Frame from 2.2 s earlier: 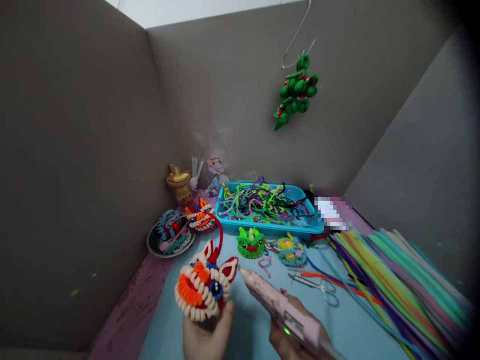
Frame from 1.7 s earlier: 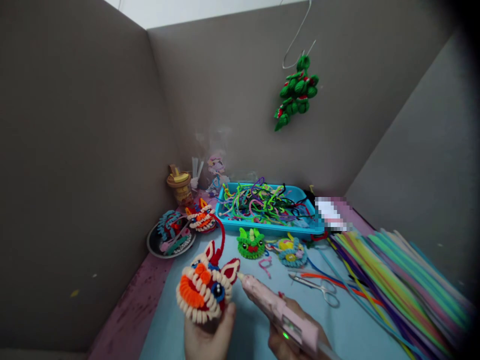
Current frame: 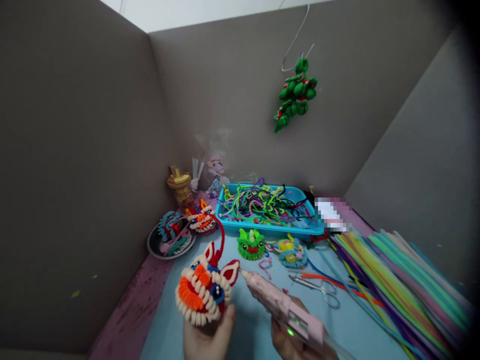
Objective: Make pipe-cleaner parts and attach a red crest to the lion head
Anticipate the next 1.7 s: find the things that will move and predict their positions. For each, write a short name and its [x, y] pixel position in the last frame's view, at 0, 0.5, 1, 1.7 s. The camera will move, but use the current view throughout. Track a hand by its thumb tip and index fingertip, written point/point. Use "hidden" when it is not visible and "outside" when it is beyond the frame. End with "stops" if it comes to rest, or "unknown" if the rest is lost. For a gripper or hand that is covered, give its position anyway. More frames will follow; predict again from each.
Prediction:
right hand: [272, 331]/[270, 297] [272, 341]/[263, 306] [275, 333]/[266, 295] [271, 334]/[262, 297]

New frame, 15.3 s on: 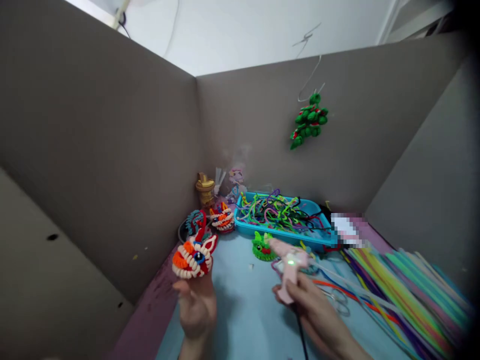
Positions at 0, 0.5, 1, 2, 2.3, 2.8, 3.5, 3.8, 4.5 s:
orange and cream pipe-cleaner lion head: hidden hidden [218, 291] [262, 201] [266, 204] [236, 246] [229, 242] stops
pink hot glue gun: [289, 260] [231, 266] [178, 271] stops

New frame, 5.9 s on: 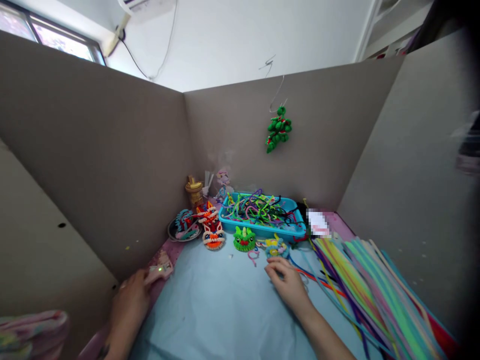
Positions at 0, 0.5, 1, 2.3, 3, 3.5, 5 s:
pink hot glue gun: [159, 269] [163, 266] [172, 262] hidden hidden hidden hidden
thick bundle of mint and pastel pipe cleaners: [386, 295] [386, 295] [386, 295] [417, 314] [301, 294] [292, 288] [283, 288]
bundle of red and orange pipe cleaners: [443, 338] [443, 338] [443, 338] [443, 338] [443, 338] [402, 305] [327, 291]
thin bundle of yellow, pink and green pipe cleaners: [354, 292] [354, 292] [354, 292] [354, 292] [354, 292] [354, 292] [382, 277]
left hand: [148, 279]/[151, 276] [163, 268]/[163, 267] [285, 292]/[296, 267] [264, 265]/[267, 251] [313, 273]/[312, 271] [301, 271]/[301, 270] [291, 284]/[299, 282]

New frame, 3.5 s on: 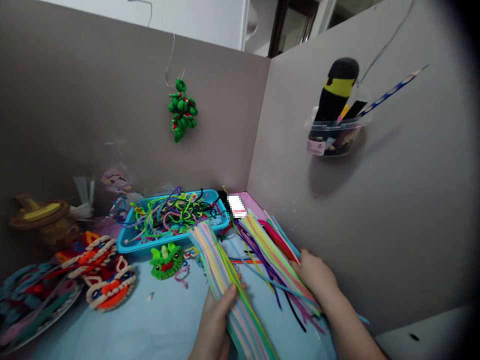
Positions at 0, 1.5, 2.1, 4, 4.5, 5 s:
thick bundle of mint and pastel pipe cleaners: [229, 290] [223, 297] [221, 296] hidden hidden [206, 288]
bundle of red and orange pipe cleaners: [294, 256] [262, 300] [261, 300] hidden hidden [252, 291]
thin bundle of yellow, pink and green pipe cleaners: [281, 262] [285, 246] [303, 251] stops
loose bunch of purple, blue and orange pipe cleaners: [266, 265] [266, 265] [266, 265] [266, 257] [285, 241] [308, 223]
left hand: [234, 283]/[234, 275] [228, 302]/[235, 295] [226, 306]/[234, 300] unknown
right hand: [296, 259]/[301, 258] [292, 258]/[288, 244] [269, 276]/[273, 252] [259, 265]/[262, 261] [277, 245]/[272, 236] [292, 221]/[293, 234]

